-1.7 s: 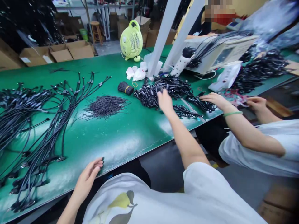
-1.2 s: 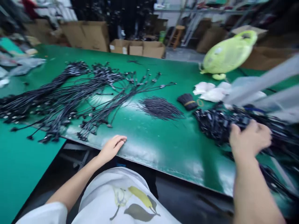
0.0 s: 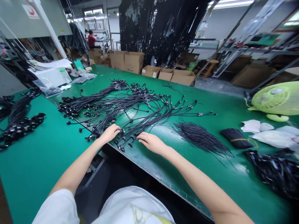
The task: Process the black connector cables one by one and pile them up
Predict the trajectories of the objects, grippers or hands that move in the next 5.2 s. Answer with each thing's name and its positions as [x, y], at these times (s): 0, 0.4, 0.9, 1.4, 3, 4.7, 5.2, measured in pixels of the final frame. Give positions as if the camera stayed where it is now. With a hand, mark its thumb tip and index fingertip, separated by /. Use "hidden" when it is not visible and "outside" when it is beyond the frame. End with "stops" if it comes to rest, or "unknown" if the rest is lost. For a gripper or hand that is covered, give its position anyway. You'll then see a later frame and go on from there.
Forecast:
black connector cable: hidden [142, 137] [133, 121] [142, 115] [157, 163] [161, 199] [161, 202]
left hand: [121, 131]/[122, 131] [129, 155]/[130, 158] [105, 141]/[101, 146] [91, 141]/[89, 150] [137, 162]/[144, 165] [159, 201]/[158, 218] [163, 211]/[163, 219]
right hand: [140, 140]/[137, 139] [147, 124]/[149, 124] [146, 116]/[145, 119] [156, 109]/[158, 110] [175, 166]/[170, 162] [158, 188]/[155, 191] [164, 181]/[158, 178]

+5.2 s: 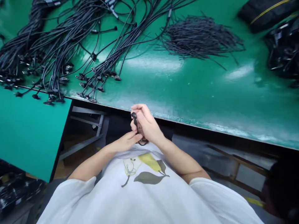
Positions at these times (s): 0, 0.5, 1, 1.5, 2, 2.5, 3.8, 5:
black connector cable: [139, 129] [135, 122] [135, 122] [134, 124] [139, 125] [142, 124] [153, 125] [145, 101]
left hand: [143, 135]/[146, 139] [137, 124]/[141, 124] [131, 125]/[136, 131] [137, 132]/[138, 136] [142, 134]/[145, 135] [139, 129]/[139, 137] [154, 128]/[148, 137] [145, 108]/[147, 111]
right hand: [136, 111]/[133, 111] [136, 115]/[131, 115] [140, 115]/[137, 119] [140, 110]/[134, 114] [147, 113]/[140, 121] [154, 132]/[147, 123] [151, 130]/[157, 128] [224, 56]/[217, 59]

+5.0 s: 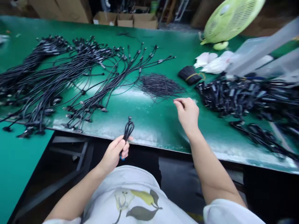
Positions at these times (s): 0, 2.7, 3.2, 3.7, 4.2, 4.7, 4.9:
black connector cable: [128, 133] hidden [123, 120] [202, 127] [268, 134] [274, 128] hidden

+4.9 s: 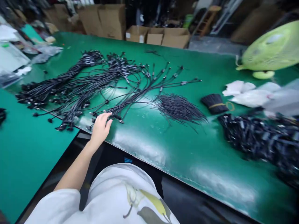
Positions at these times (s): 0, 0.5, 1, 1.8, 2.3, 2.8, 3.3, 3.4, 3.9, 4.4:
black connector cable: hidden hidden [121, 79] [143, 128] [131, 129] [136, 135] [135, 138] [138, 140] [139, 145] [138, 161]
left hand: [111, 119]/[113, 113] [113, 114]/[112, 115] [109, 105]/[111, 108] [126, 137]/[132, 140] [111, 118]/[117, 119] [131, 135]/[129, 146] [137, 145]/[135, 151] [138, 148]/[138, 149] [137, 145]/[133, 154] [136, 163]/[130, 161]

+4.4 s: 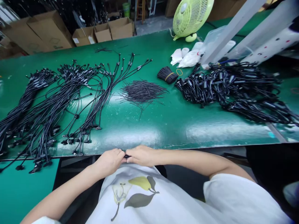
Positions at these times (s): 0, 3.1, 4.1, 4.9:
black connector cable: [127, 156] [101, 159] [142, 137] [239, 113]
left hand: [125, 159]/[121, 161] [104, 136]/[114, 140] [140, 142]/[140, 139] [136, 140]/[133, 134]

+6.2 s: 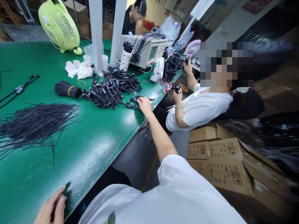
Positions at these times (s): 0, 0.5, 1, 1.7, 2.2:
black connector cable: [137, 101] [135, 102] [134, 103] [124, 115] [124, 115]
right hand: [138, 100]/[138, 99] [134, 101]/[136, 101] [135, 104]/[138, 98] [107, 129]/[102, 129] outside

